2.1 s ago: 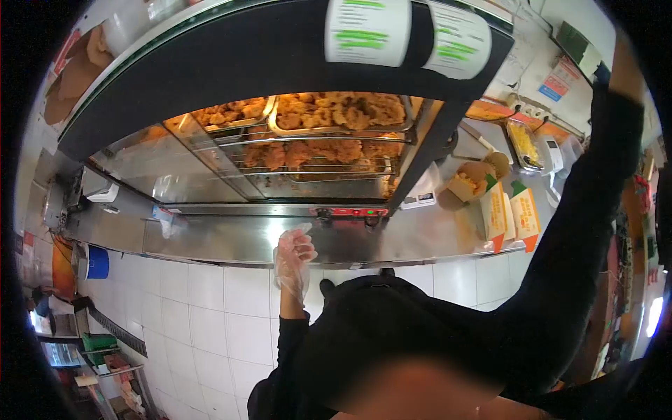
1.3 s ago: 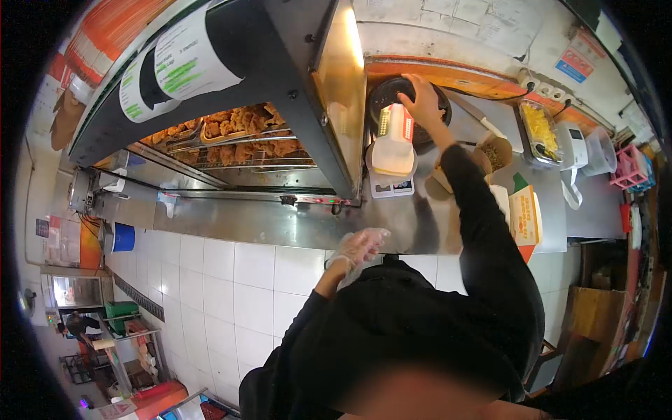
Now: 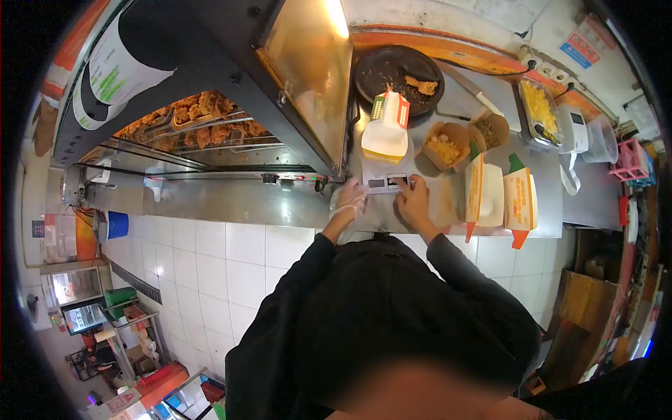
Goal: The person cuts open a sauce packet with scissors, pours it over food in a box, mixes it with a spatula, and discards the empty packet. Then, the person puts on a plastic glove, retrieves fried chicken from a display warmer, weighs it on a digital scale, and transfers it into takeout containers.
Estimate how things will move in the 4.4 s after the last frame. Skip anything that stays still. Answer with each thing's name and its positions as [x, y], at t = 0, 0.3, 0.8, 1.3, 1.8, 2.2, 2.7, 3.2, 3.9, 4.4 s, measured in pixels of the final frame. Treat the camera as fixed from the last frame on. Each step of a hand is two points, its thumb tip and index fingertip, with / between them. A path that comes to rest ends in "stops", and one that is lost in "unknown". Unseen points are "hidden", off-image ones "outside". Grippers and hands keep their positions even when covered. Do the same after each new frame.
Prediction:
left hand: [364, 187]/[357, 177] [348, 198]/[344, 192] [230, 191]/[236, 186] [169, 69]/[169, 50] [198, 37]/[199, 27] [193, 37]/[199, 29] [178, 36]/[193, 27] [158, 62]/[176, 47] [133, 96]/[151, 74] [118, 105]/[141, 75]
right hand: [402, 190]/[401, 177] [393, 196]/[390, 181] [354, 243]/[345, 234] [341, 245]/[342, 237] [331, 252]/[337, 244] [330, 257]/[335, 248] [327, 256]/[331, 245] [326, 251]/[332, 244] [326, 249]/[330, 241] [325, 247]/[327, 238]

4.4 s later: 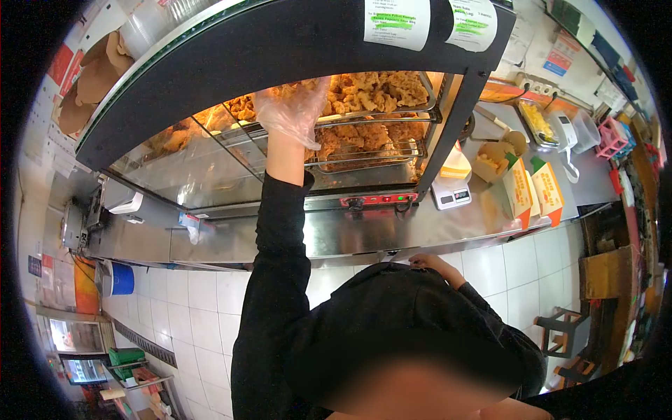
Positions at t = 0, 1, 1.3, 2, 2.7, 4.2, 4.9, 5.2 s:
small white takeout box with green and orange lid: [456, 163] [456, 163] [456, 163] [456, 163] [448, 150] [495, 172] [517, 196] [521, 193]
large handful of fried chicken pieces: [297, 89] [484, 144] [457, 151] [451, 171] [451, 171] [495, 189] [539, 205] [530, 206]
left hand: [257, 67]/[290, 49] [465, 123]/[487, 126] [466, 149]/[457, 144] [465, 149]/[458, 144] [456, 201]/[449, 199] [484, 155]/[473, 146] [531, 209]/[532, 200] [525, 202]/[519, 197]
right hand: [411, 265]/[408, 259] [443, 262]/[441, 258] [473, 258]/[470, 255] [491, 245]/[486, 243] [459, 162]/[458, 165] [506, 191]/[505, 196] [529, 208]/[528, 217] [532, 208]/[533, 217]

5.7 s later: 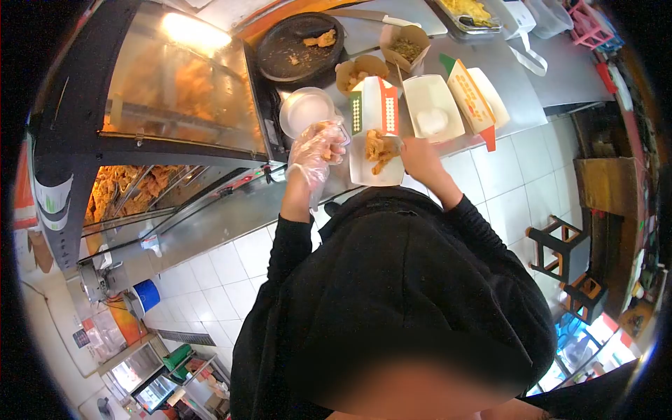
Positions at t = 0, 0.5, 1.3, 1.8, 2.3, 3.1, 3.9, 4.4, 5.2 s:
small white takeout box with green and orange lid: [376, 130] [366, 142] [374, 130] [368, 123] [368, 121] [364, 125] [360, 124] [362, 122] [497, 62]
large handful of fried chicken pieces: [379, 150] [361, 164] [367, 149] [370, 151] [376, 140] [375, 143] [379, 141] [370, 146] [493, 70]
small fried chicken piece: hidden hidden hidden hidden hidden hidden hidden [310, 141] [275, 179]
left hand: [339, 128]/[340, 125] [319, 162]/[320, 159] [362, 143]/[342, 139] [366, 157]/[369, 149] [364, 123]/[359, 128] [368, 134]/[363, 130] [373, 140]/[365, 138] [323, 127]/[326, 120] [251, 167]/[264, 157]
right hand: [404, 147]/[408, 149] [393, 155]/[395, 154] [393, 151]/[398, 137] [392, 152]/[398, 141] [392, 149]/[398, 141] [395, 152]/[399, 143] [394, 150]/[397, 140] [400, 148]/[401, 148] [497, 76]/[499, 83]

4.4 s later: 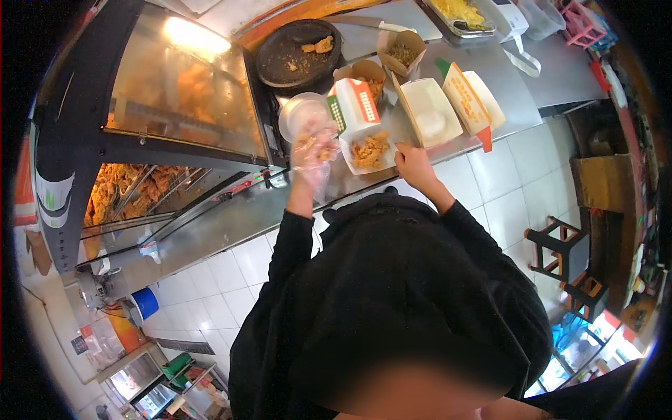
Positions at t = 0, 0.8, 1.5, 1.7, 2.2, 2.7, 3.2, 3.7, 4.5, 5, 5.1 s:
small white takeout box with green and orange lid: [360, 126] [492, 65] [485, 57] stops
large handful of fried chicken pieces: [369, 150] [488, 74] [477, 67] [477, 67] [477, 67] hidden hidden hidden hidden hidden hidden
small fried chicken piece: [310, 145] [275, 182] [292, 145] [280, 168] [269, 189] [299, 118] stops
small handful of fried chicken bits: hidden hidden hidden hidden hidden hidden hidden hidden hidden [219, 208] [293, 165]
left hand: [323, 130]/[326, 124] [252, 171]/[264, 160] [275, 120]/[282, 117] [264, 143]/[273, 137] [253, 172]/[262, 164] [311, 114]/[297, 108] [108, 202]/[109, 196] [100, 160]/[92, 151] [79, 179]/[82, 163] [178, 207]/[186, 207] [258, 155]/[266, 159]
right hand: [398, 151]/[399, 151] [492, 79]/[494, 86] [345, 153]/[335, 139] [346, 152]/[333, 139] [343, 152]/[335, 138] [352, 150]/[356, 125] [348, 150]/[352, 128] [350, 147]/[355, 129] stops

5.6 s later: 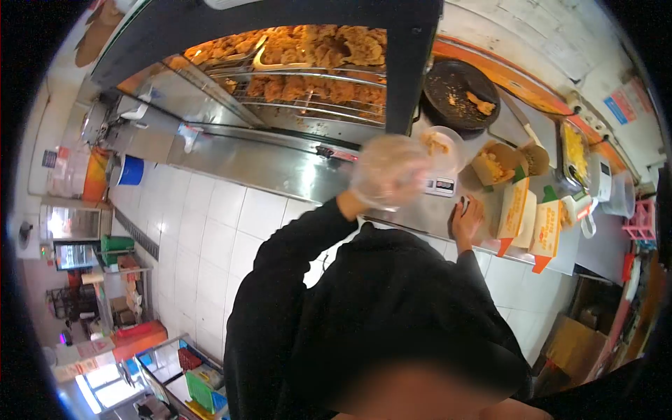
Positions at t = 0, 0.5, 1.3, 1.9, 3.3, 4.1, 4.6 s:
small handful of fried chicken bits: [427, 164] [427, 148] stops
small handful of fried chicken bits: hidden hidden hidden hidden [317, 159] [452, 157] [452, 157]
left hand: [421, 177]/[423, 163] [271, 2]/outside [266, 8]/outside [321, 2]/outside [353, 143]/[357, 155] [335, 69]/[324, 46] [280, 40]/[293, 28]

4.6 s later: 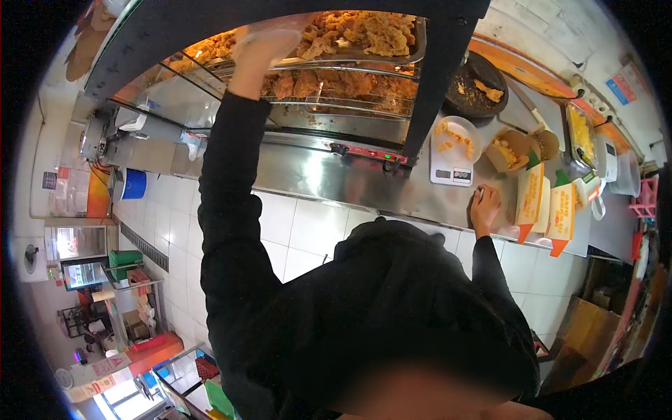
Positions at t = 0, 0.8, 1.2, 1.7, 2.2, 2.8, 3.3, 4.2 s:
left hand: [290, 34]/[303, 21] [357, 30]/[370, 28] [297, 39]/[297, 39] [317, 36]/[311, 31] [391, 56]/[393, 18] [351, 92]/[358, 74] [465, 164]/[470, 154] [332, 48]/[319, 18]

